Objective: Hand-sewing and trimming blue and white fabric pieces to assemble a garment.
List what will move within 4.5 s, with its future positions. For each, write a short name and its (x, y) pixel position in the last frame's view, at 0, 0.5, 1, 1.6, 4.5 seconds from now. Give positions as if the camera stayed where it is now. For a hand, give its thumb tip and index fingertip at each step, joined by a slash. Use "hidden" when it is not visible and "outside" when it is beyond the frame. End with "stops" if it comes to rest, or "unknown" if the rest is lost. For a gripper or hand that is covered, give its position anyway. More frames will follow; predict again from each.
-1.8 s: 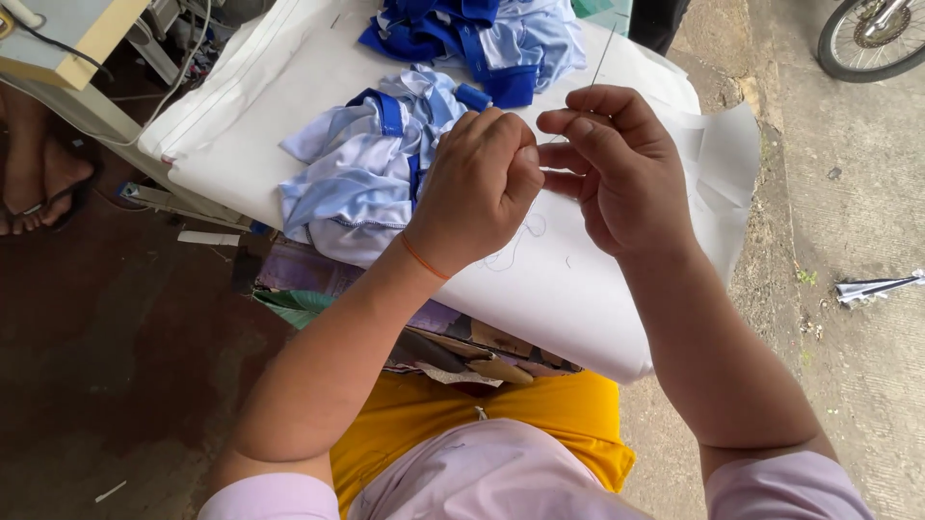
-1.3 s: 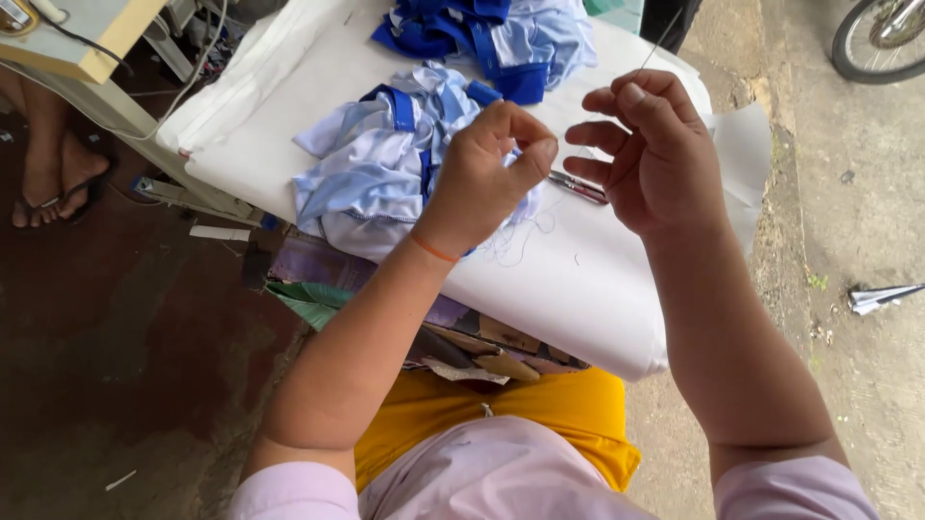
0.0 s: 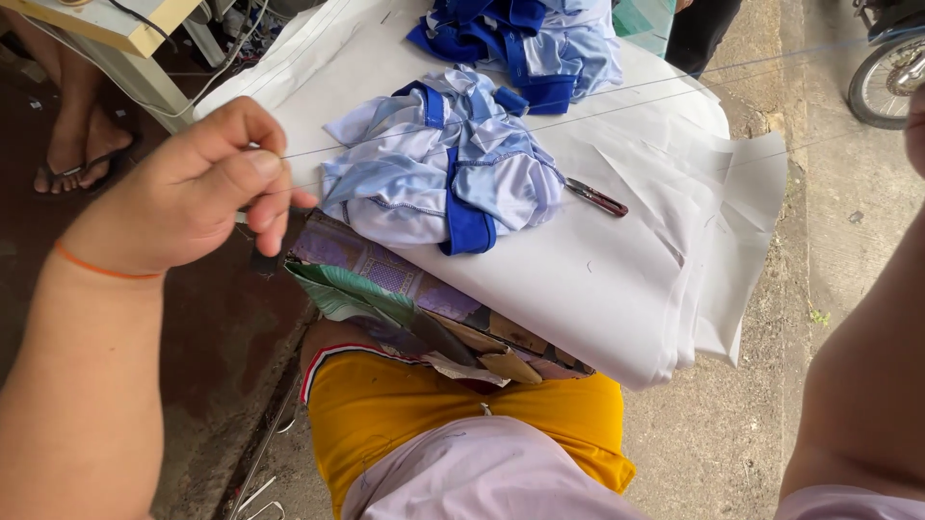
sewing needle with blue thread: (694, 75) (645, 124) (691, 153) (668, 168) hidden
left hand: (274, 164)/(277, 168) (157, 214)/(163, 221) (147, 269)/(163, 290) (251, 341)/(255, 353) (632, 168)/(632, 178)

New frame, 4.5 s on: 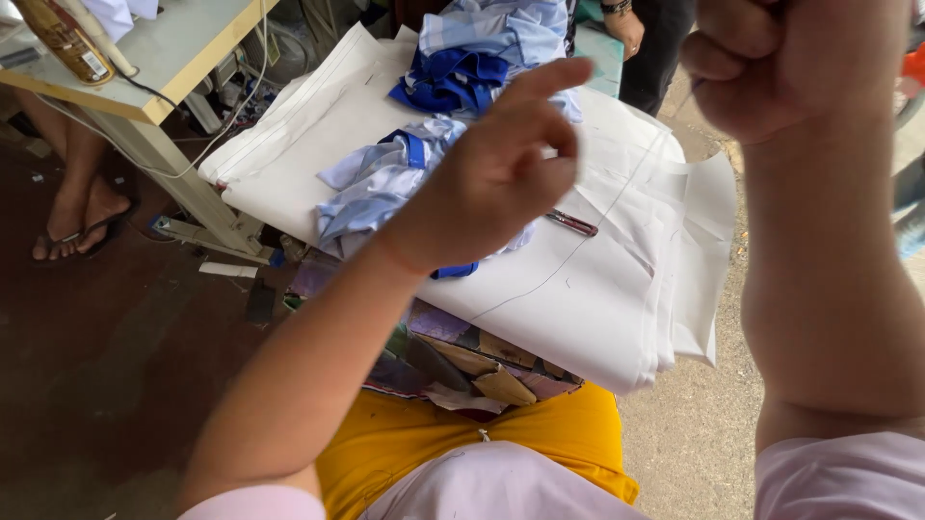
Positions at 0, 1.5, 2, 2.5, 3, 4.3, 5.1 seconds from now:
sewing needle with blue thread: hidden (547, 166) (553, 167) (538, 189) (504, 226) (586, 166) (519, 237)
left hand: (559, 172)/(561, 180) (509, 162)/(505, 164) (488, 179)/(493, 154) (495, 201)/(490, 200) (497, 201)/(500, 202) (482, 246)/(476, 226) (481, 193)/(483, 209)

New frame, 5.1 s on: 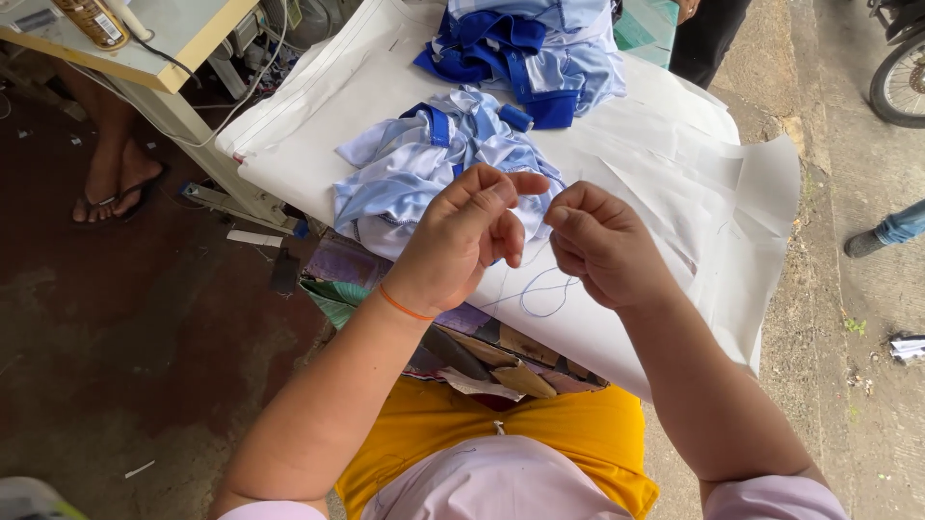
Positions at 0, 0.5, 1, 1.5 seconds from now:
sewing needle with blue thread: (551, 231) (556, 282) (564, 266) (548, 287)
dark red thread snips: (602, 202) (602, 202) (620, 180) (606, 166)
left hand: (511, 183)/(512, 200) (506, 198)/(512, 206) (520, 216)/(527, 213) (535, 209)/(542, 212)
right hand: (556, 214)/(549, 221) (579, 245)/(578, 231) (636, 201)/(633, 197) (557, 241)/(545, 227)

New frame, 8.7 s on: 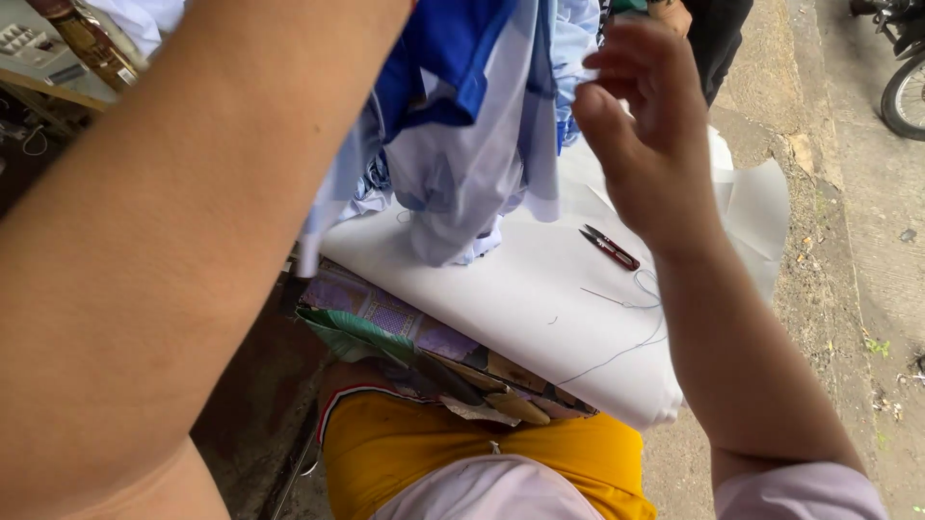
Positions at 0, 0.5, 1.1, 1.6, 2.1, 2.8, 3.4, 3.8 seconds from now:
dark red thread snips: (611, 248) (611, 248) (618, 221) (541, 191) (547, 192) (490, 194) (441, 216) (444, 221)
light blue shirt with royal blue trim: hidden (404, 177) (409, 167) (404, 177) (401, 170) (385, 168) stops
right hand: (584, 92)/(609, 36) (594, 213)/(602, 194) (615, 228)/(622, 224) (520, 202)/(523, 194) (533, 190)/(535, 183) (503, 210)/(491, 198) (461, 216)/(446, 213) (453, 226)/(450, 210)

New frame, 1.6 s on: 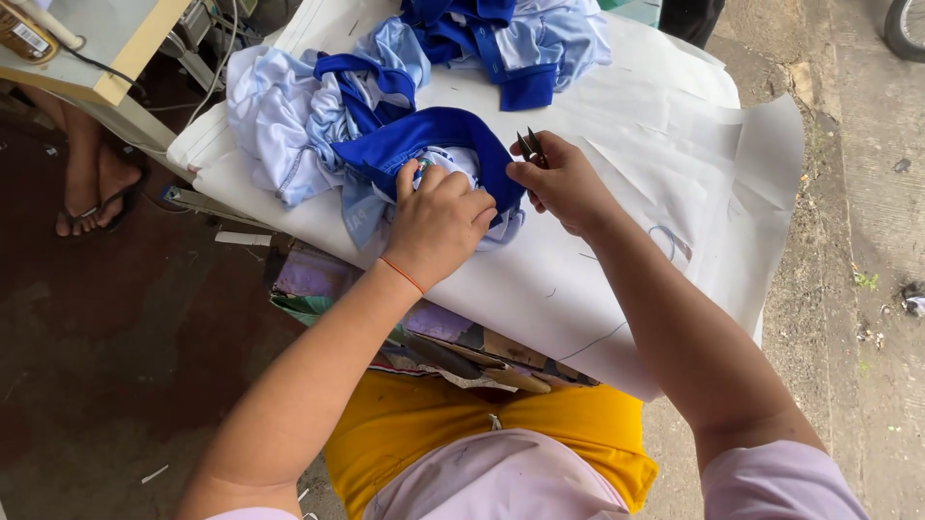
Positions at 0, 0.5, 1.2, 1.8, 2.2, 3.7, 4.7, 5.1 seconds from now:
dark red thread snips: (533, 155) (542, 159) (475, 168) (419, 197) (422, 204) (457, 203) (462, 206) (472, 189)
light blue shirt with royal blue trim: (376, 144) (370, 138) (347, 141) (348, 148) (342, 143) (363, 142) (359, 146) (352, 149)
left hand: (493, 209)/(486, 206) (496, 184)/(493, 187) (416, 180)/(417, 187) (363, 183)/(363, 188) (379, 177)/(373, 182) (441, 203)/(438, 193) (387, 177)/(395, 184) (392, 157)/(401, 169)
right hand: (509, 165)/(512, 155) (524, 152)/(526, 144) (491, 179)/(477, 166) (444, 190)/(426, 185) (435, 201)/(431, 183) (462, 196)/(452, 180) (433, 217)/(452, 177) (461, 184)/(456, 188)

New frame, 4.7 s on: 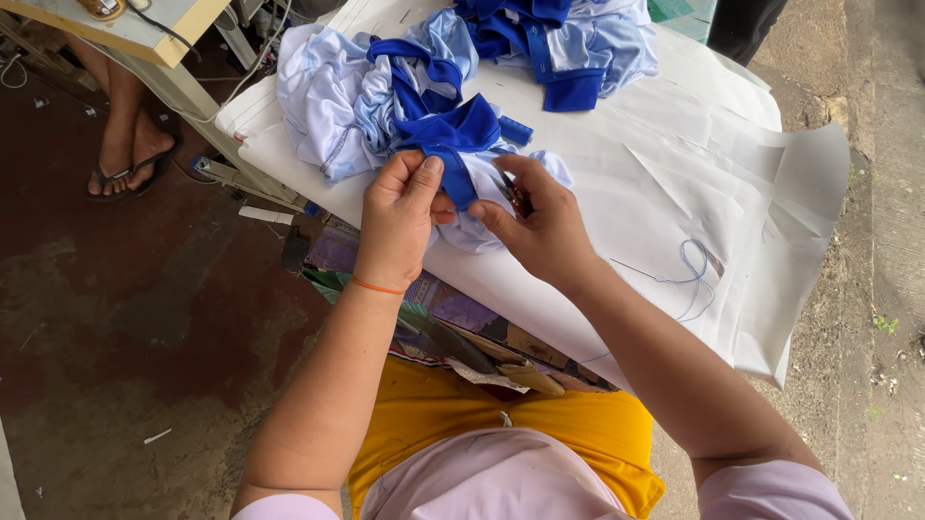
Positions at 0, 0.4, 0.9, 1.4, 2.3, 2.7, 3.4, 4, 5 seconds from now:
dark red thread snips: (516, 192) (532, 176) (540, 164) (558, 179) (530, 191) (542, 181) (556, 186) (578, 184) (586, 194)
left hand: (435, 160)/(442, 168) (443, 141)/(450, 154) (525, 212)/(504, 184) (487, 167)/(481, 177) (479, 199)/(471, 205) (494, 219)/(498, 206) (508, 219)/(491, 189) (527, 232)/(514, 215) (519, 222)/(507, 210)
right hand: (477, 204)/(499, 168) (507, 175)/(501, 179) (515, 168)/(523, 188) (553, 184)/(557, 170) (506, 196)/(509, 199) (512, 187)/(515, 208) (535, 189)/(526, 203) (554, 184)/(545, 196) (580, 202)/(589, 184)

